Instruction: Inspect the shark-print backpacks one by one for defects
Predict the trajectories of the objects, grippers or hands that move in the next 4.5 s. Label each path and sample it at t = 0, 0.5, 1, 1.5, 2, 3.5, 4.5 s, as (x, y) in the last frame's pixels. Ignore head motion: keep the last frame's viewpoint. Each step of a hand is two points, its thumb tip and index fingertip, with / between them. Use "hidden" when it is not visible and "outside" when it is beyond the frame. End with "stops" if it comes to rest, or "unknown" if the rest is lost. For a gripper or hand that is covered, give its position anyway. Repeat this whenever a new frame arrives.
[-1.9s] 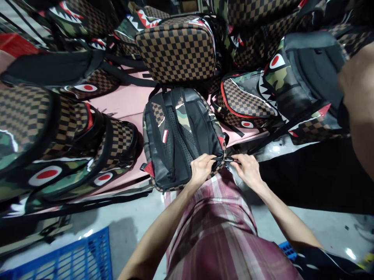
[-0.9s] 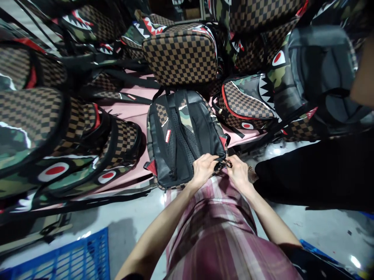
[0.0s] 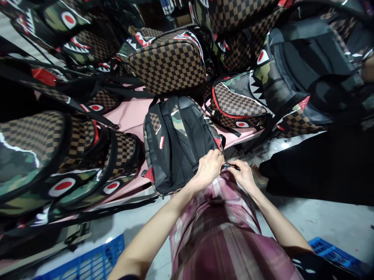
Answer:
left hand: (223, 162)/(222, 162) (224, 162)/(223, 164) (214, 162)/(216, 160) (213, 161)/(215, 160) (214, 161)/(215, 159) (214, 161)/(215, 160) (176, 191)/(182, 184)

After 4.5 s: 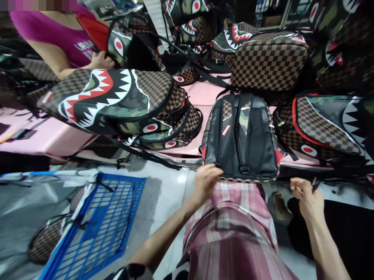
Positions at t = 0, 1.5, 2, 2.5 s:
shark-print checkered backpack: (241, 138) (238, 143) stops
small black thread snips: hidden (289, 184) (287, 187) (301, 196)
left hand: (225, 180)/(231, 177) (205, 152)/(202, 156) stops

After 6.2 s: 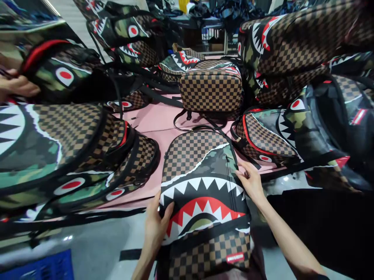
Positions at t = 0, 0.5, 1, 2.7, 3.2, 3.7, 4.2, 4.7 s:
shark-print checkered backpack: (203, 204) (203, 203) (200, 192) (107, 149) (93, 132) (82, 118) stops
shark-print checkered backpack: (212, 88) (212, 88) (212, 88) (212, 88) (212, 88) (210, 89) (205, 110) (206, 189)
small black thread snips: (279, 203) (269, 235) (258, 270) hidden hidden hidden hidden hidden
right hand: (236, 172)/(235, 163) (235, 171)/(224, 163) (257, 261)/(239, 256) unknown

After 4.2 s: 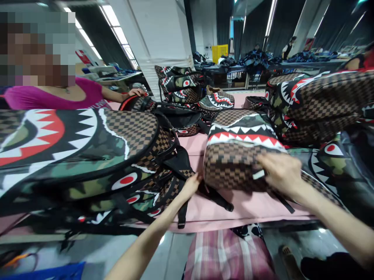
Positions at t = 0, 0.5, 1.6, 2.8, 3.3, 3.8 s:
shark-print checkered backpack: (243, 149) (237, 227) (235, 212) (233, 232) (232, 229) (230, 226)
right hand: (267, 167)/(257, 161) outside (275, 235)/(272, 234) outside outside outside

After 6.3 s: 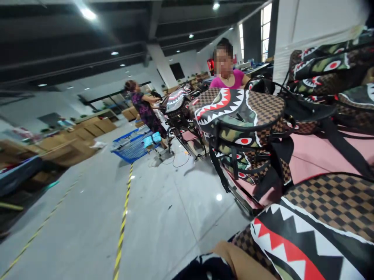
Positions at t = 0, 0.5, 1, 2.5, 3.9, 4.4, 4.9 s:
shark-print checkered backpack: hidden (308, 239) (315, 276) outside outside (307, 276) (291, 259)

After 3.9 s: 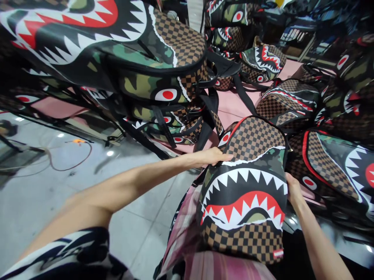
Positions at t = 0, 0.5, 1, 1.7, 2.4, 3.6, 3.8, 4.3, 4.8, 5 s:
shark-print checkered backpack: (247, 187) (236, 183) (227, 180) (230, 175) (239, 177) (241, 199) (257, 214) (280, 216) (286, 209) (289, 209)
small black thread snips: hidden hidden hidden (295, 215) hidden hidden hidden (344, 210) (333, 193) hidden
right hand: (281, 175)/(282, 177) (293, 180)/(286, 180) (287, 178)/(282, 172) (299, 203)/(289, 197) (277, 188)/(274, 189) (275, 173)/(272, 167) (279, 171)/(274, 171) (327, 200)/(322, 185) (320, 191)/(320, 173) (327, 191)/(331, 173)

